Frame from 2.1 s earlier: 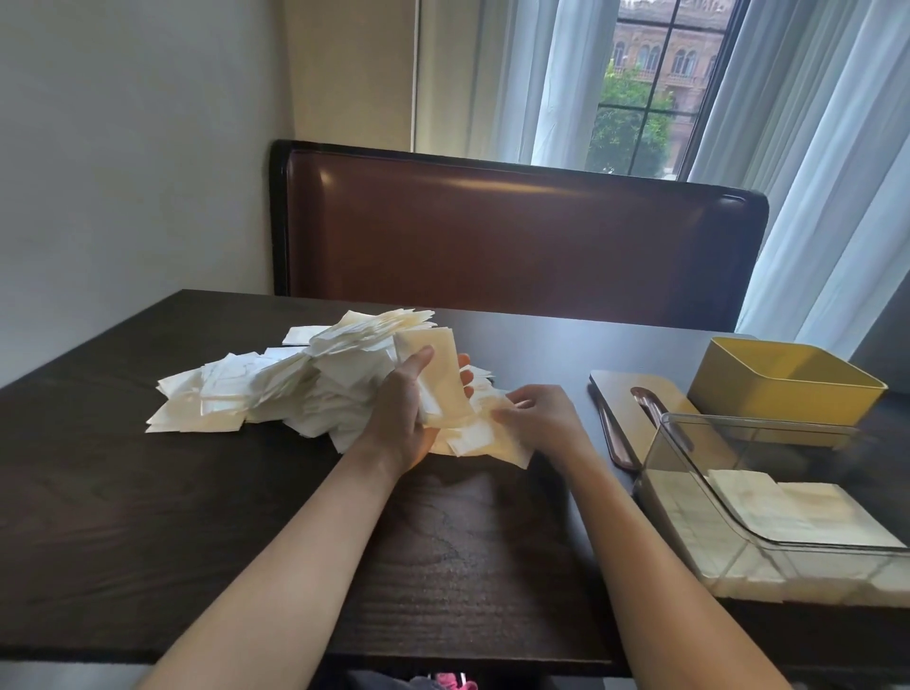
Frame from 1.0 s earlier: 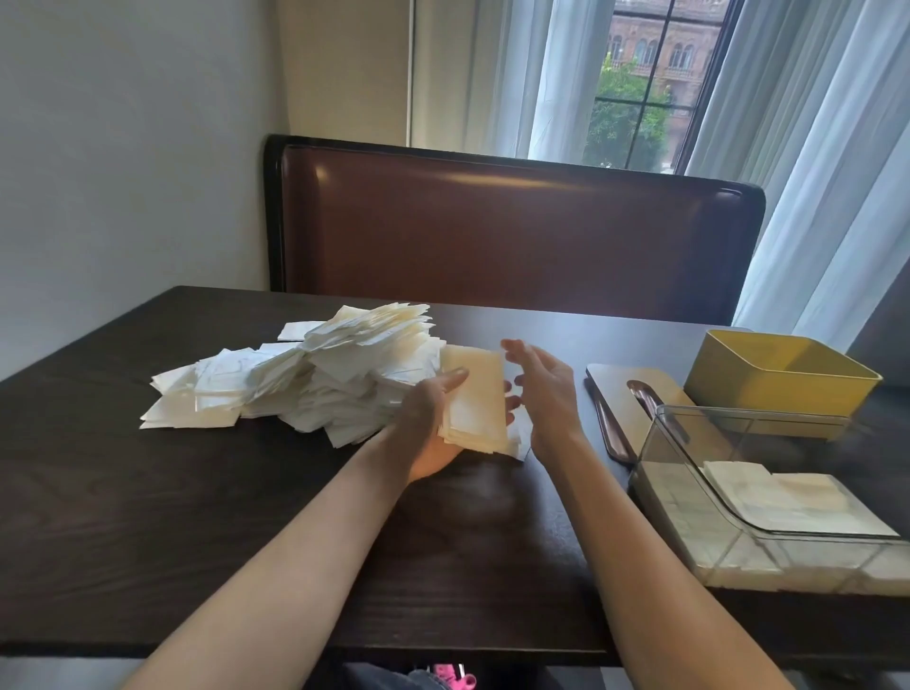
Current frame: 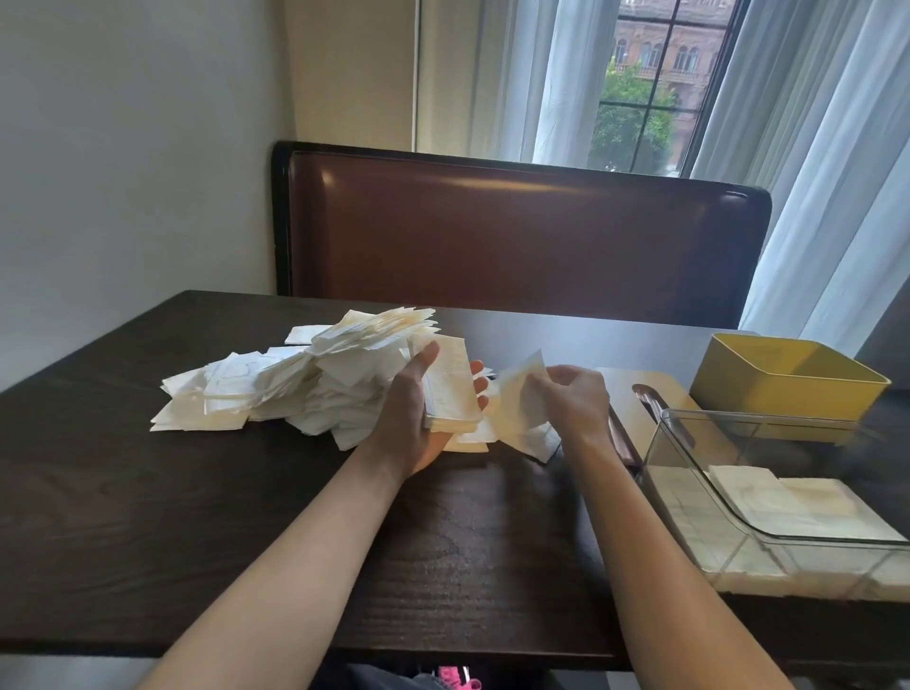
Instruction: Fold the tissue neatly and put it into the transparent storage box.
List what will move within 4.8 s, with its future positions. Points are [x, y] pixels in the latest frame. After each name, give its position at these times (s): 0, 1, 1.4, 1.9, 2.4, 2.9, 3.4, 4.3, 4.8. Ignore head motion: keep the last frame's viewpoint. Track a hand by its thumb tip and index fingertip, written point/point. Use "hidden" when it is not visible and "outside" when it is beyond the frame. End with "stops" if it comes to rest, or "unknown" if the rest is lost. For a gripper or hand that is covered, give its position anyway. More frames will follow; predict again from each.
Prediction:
stack of folded tissues: [449, 384] [474, 389] [456, 384] [466, 393] [471, 384] [464, 384] [442, 367] [459, 378] [464, 386]
folded white tissue: [518, 398] [479, 384] hidden hidden hidden hidden hidden hidden hidden
folded white tissue: hidden hidden [514, 412] [528, 338] [477, 378] hidden hidden hidden hidden
folded white tissue: hidden hidden hidden hidden hidden hidden [506, 415] [525, 372] [516, 380]
left hand: [440, 344]/[461, 355] [471, 358]/[489, 371] [445, 356]/[471, 355] [460, 331]/[489, 373] [462, 363]/[477, 365] [459, 360]/[475, 365] [421, 342]/[453, 339] [448, 357]/[491, 349] [460, 363]/[496, 351]
right hand: [533, 373]/[535, 373] [489, 362]/[479, 374] [516, 410]/[529, 425] [549, 334]/[542, 333] [495, 360]/[490, 375] [509, 355]/[498, 370] [526, 368]/[517, 404] [548, 339]/[552, 328] [533, 344]/[523, 335]

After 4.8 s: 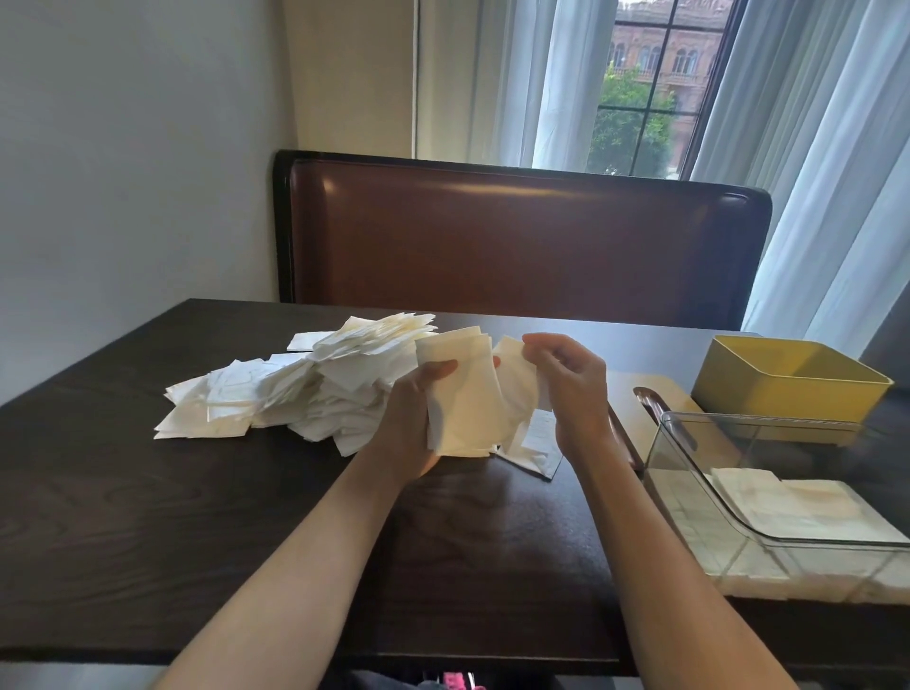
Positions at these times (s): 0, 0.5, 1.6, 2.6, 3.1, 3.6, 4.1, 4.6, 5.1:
stack of folded tissues: [464, 391] [457, 383] [447, 376] [461, 395] [458, 387] [453, 385] [486, 410] [481, 410] [460, 385]
folded white tissue: [516, 384] [507, 369] [494, 357] [518, 391] [509, 394] [532, 368] [495, 407] hidden hidden
left hand: [459, 368]/[495, 356] [450, 358]/[475, 342] [432, 351]/[467, 334] [462, 374]/[496, 362] [453, 363]/[485, 346] [435, 361]/[468, 352] [490, 379]/[506, 383] [456, 350]/[510, 385] [455, 364]/[481, 364]
right hand: [532, 348]/[522, 339] [522, 344]/[517, 341] [578, 331]/[530, 351] [534, 334]/[527, 349] [546, 322]/[535, 315] [536, 333]/[528, 329] [502, 357]/[500, 361] [501, 362]/[500, 369] [515, 417]/[531, 402]

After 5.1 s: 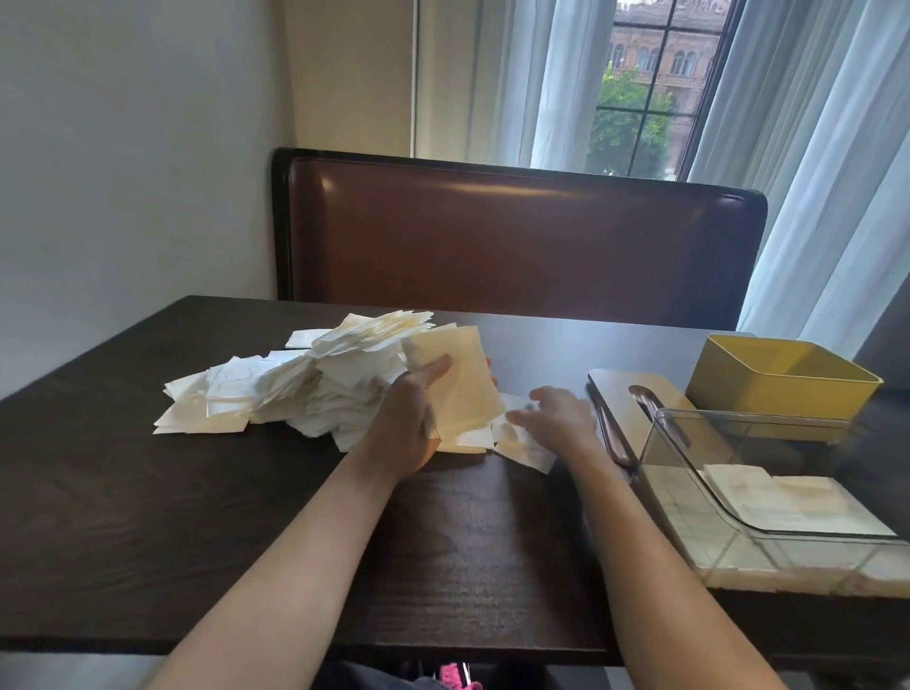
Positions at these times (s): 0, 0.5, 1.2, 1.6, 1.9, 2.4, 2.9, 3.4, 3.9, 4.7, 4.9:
stack of folded tissues: [458, 381] [463, 395] [459, 380] [460, 381] [470, 399] [488, 401] [492, 413] [482, 400] [474, 389] [460, 374] [423, 372]
creased white tissue: [525, 441] [521, 427] [524, 435] [535, 405] [539, 460] [556, 493] [556, 493] [556, 493] [544, 430] hidden hidden
left hand: [453, 360]/[478, 361] [458, 373]/[470, 373] [461, 378]/[467, 363] [457, 378]/[461, 359] [452, 362]/[488, 365] [486, 396]/[492, 377] [500, 404]/[506, 390] [494, 397]/[488, 379] [479, 385]/[472, 368] [459, 371]/[462, 357] [423, 362]/[419, 354]
right hand: [512, 413]/[528, 399] [515, 390]/[531, 379] [548, 382]/[547, 406] [560, 330]/[544, 337] [520, 318]/[504, 327] [497, 351]/[493, 339] [489, 387]/[501, 389] [537, 447]/[543, 423] [545, 380]/[539, 381] [532, 339]/[524, 340] [496, 373]/[491, 382]

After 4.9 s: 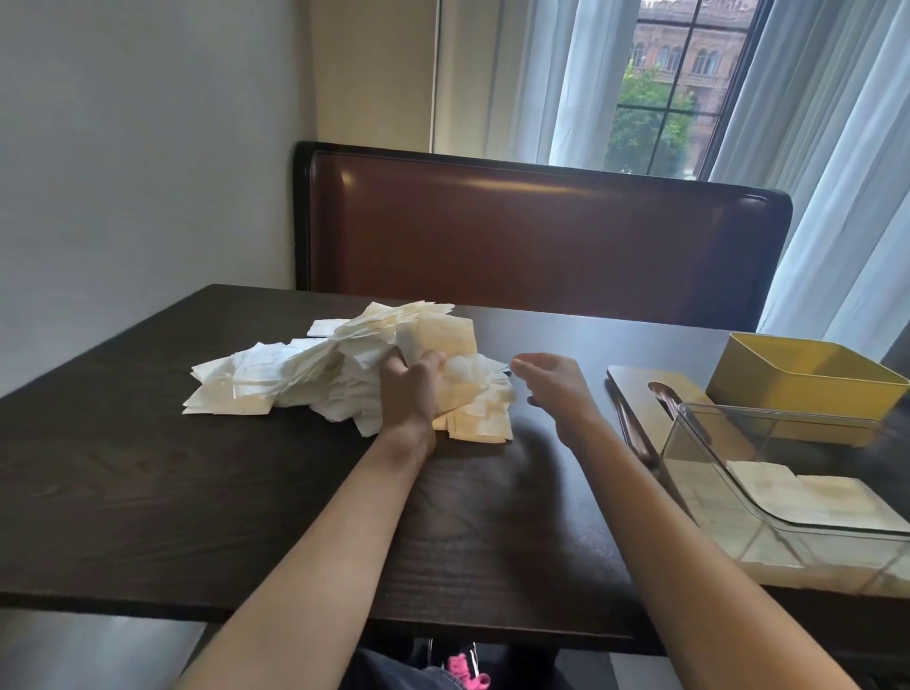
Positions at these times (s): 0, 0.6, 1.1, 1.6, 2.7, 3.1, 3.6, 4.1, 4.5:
stack of folded tissues: [445, 361] [455, 360] [462, 368] [464, 368] [504, 394] [509, 397] [470, 364] stops
folded white tissue: hidden hidden [506, 428] [506, 426] [517, 387] [523, 387] hidden hidden hidden
folded white tissue: hidden hidden hidden hidden hidden hidden [510, 443] [516, 406] [542, 380]
left hand: [446, 351]/[442, 343] [454, 353]/[446, 351] [464, 363]/[453, 358] [462, 364]/[459, 358] [506, 384]/[502, 369] [526, 385]/[516, 374] [477, 367]/[475, 356] [466, 356]/[461, 345] [460, 350]/[455, 344]
right hand: [517, 365]/[511, 373] [505, 383]/[501, 377] [522, 372]/[523, 396] [518, 394]/[521, 400] [545, 346]/[526, 346] [549, 352]/[553, 330] [542, 379]/[540, 372] [538, 374]/[538, 373] [565, 358]/[563, 346]

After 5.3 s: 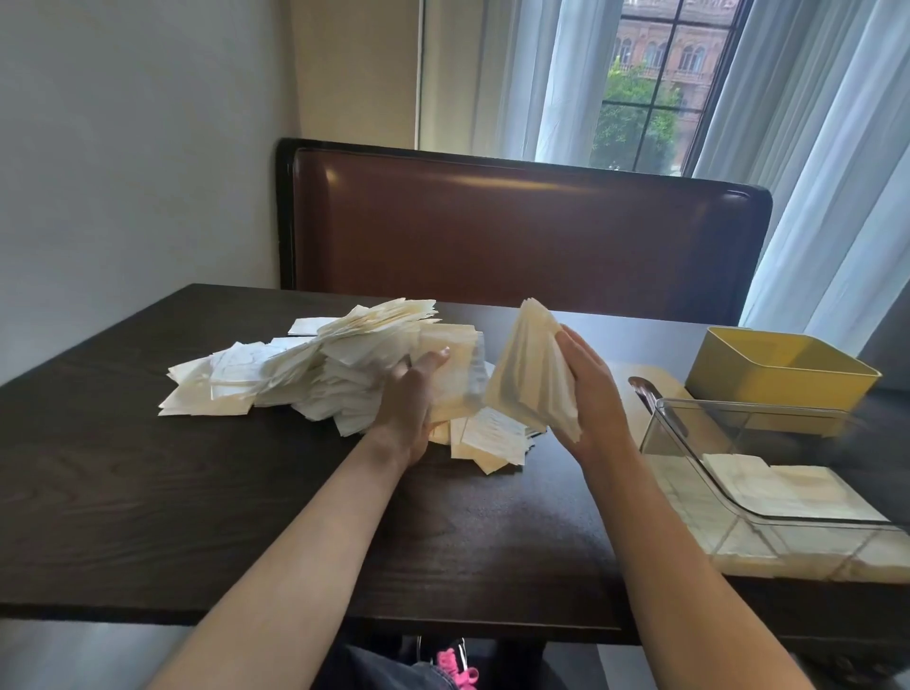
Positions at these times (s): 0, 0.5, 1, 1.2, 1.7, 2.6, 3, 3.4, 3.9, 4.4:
stack of folded tissues: [452, 370] [487, 395] [483, 393] [493, 395] [448, 352] [462, 382] [498, 391] [498, 402] [514, 411] [529, 463]
folded white tissue: [533, 370] [513, 395] [530, 384] hidden hidden hidden hidden hidden hidden hidden
folded white tissue: [495, 434] hidden hidden hidden [479, 426] [512, 369] [507, 386] hidden hidden hidden
left hand: [450, 348]/[450, 347] [491, 380]/[492, 372] [481, 344]/[488, 368] [477, 346]/[502, 367] [452, 352]/[443, 339] [466, 352]/[481, 357] [505, 389]/[498, 373] [503, 405]/[501, 379] [516, 421]/[501, 375] [518, 457]/[520, 414]
right hand: [553, 336]/[536, 333] [525, 353]/[517, 350] [549, 334]/[538, 332] [527, 347]/[522, 342] [485, 409]/[491, 390] [526, 348]/[527, 323] [512, 359]/[528, 324] [517, 351]/[512, 340] [539, 370]/[541, 355] [564, 412]/[566, 407]

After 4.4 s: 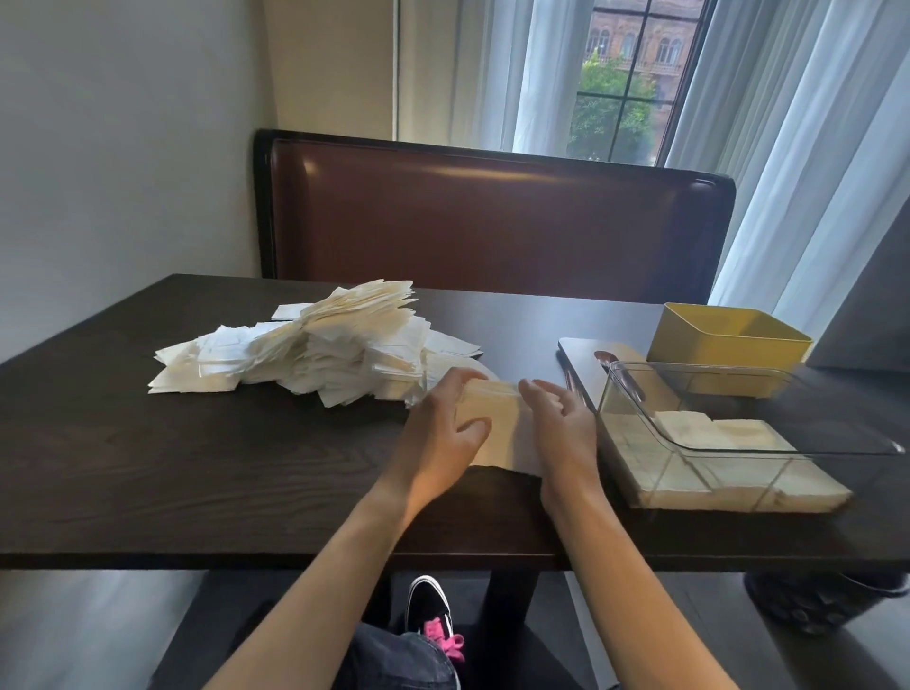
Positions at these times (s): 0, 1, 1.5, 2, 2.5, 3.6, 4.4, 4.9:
stack of folded tissues: [498, 424] [497, 442] [512, 439] [499, 427] [498, 431] [502, 449] [496, 423] [497, 425]
left hand: [487, 418]/[488, 379] [456, 385]/[462, 373] [523, 439]/[506, 395] [476, 379]/[472, 372] [463, 373]/[462, 370] [464, 385]/[489, 387] [494, 424]/[470, 373] [496, 427]/[471, 387]
right hand: [528, 377]/[531, 374] [523, 380]/[520, 387] [570, 356]/[543, 376] [524, 378]/[526, 368] [528, 378]/[503, 383] [535, 376]/[510, 395] [530, 390]/[522, 382] [531, 381]/[508, 382]

